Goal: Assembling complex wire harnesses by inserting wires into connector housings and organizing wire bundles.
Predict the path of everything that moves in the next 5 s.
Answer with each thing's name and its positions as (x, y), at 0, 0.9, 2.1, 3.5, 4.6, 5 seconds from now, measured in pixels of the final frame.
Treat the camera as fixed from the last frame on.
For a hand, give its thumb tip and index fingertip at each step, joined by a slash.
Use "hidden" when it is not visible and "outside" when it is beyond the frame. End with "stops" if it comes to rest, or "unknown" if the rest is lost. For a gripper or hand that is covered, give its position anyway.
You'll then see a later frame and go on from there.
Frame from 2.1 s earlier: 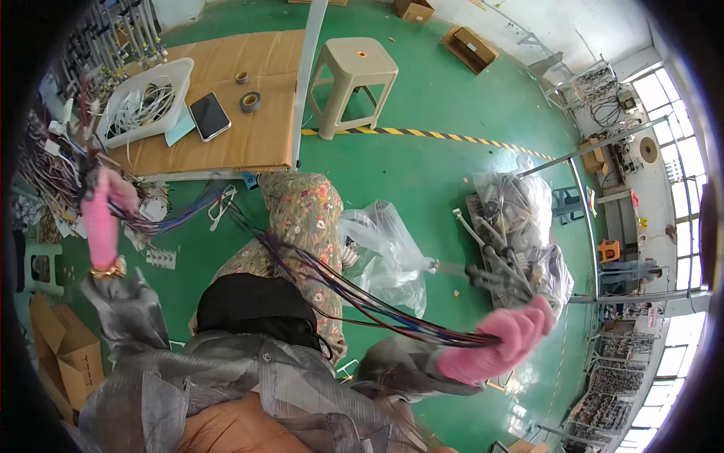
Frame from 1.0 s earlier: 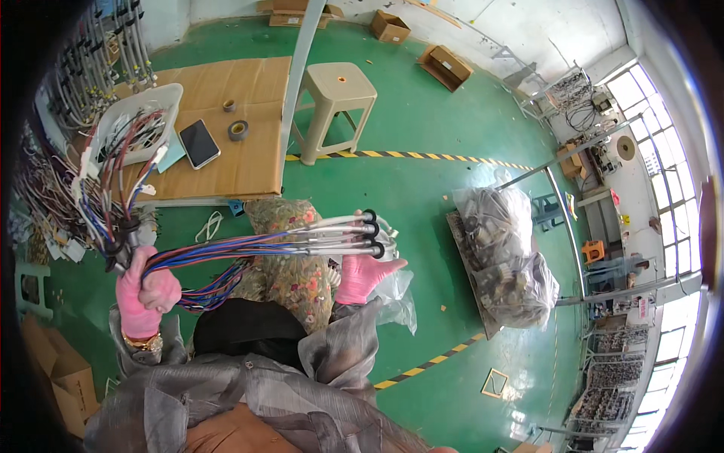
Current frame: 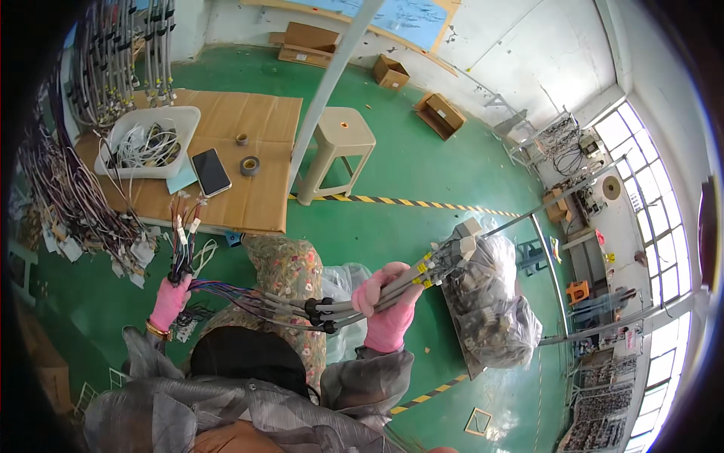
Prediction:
bundle of multicolored wire harnesses with grey sleeves and white connectors: (288, 309) (290, 315) (185, 246) (200, 256) (206, 253) (215, 243)
left hand: (187, 276)/(187, 283) (196, 294)/(195, 304) (198, 256)/(187, 236) (213, 269)/(196, 246) (217, 261)/(214, 255) (217, 267)/(223, 254)
right hand: (426, 286)/(389, 264) (367, 268)/(353, 272) (217, 293)/(233, 270) (241, 294)/(250, 275) (240, 284)/(252, 272) (242, 270)/(254, 267)

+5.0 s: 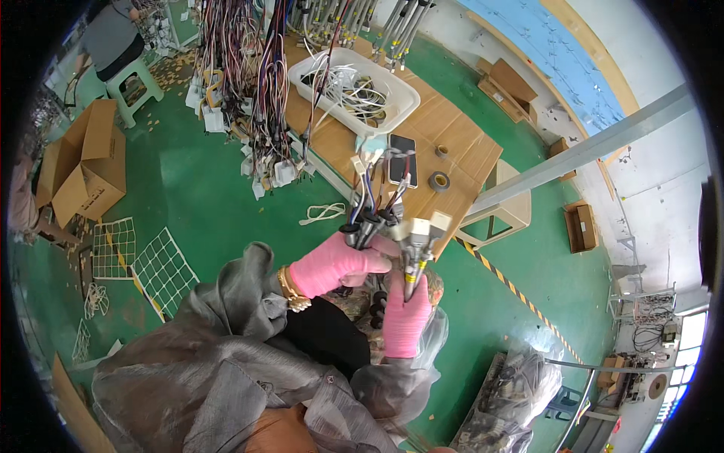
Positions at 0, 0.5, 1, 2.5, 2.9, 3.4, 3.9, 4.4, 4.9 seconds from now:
bundle of multicolored wire harnesses with grey sleeves and white connectors: (390, 236) (388, 234) (381, 238) (389, 230) (406, 188) (406, 149) (434, 201) (509, 226) (511, 152)
left hand: (388, 263)/(395, 253) (402, 260)/(401, 256) (389, 258)/(385, 254) (397, 274)/(404, 242) (451, 153)/(449, 144) outside (268, 159)/(322, 206) (434, 284)/(511, 186) (476, 287)/(489, 243)
right hand: (393, 273)/(403, 276) (383, 276)/(387, 279) (372, 281)/(392, 279) (369, 263)/(377, 262) (429, 203)/(405, 189) (400, 306)/(343, 225) (441, 272)/(465, 252) (511, 274)/(538, 221) (546, 145)/(571, 103)

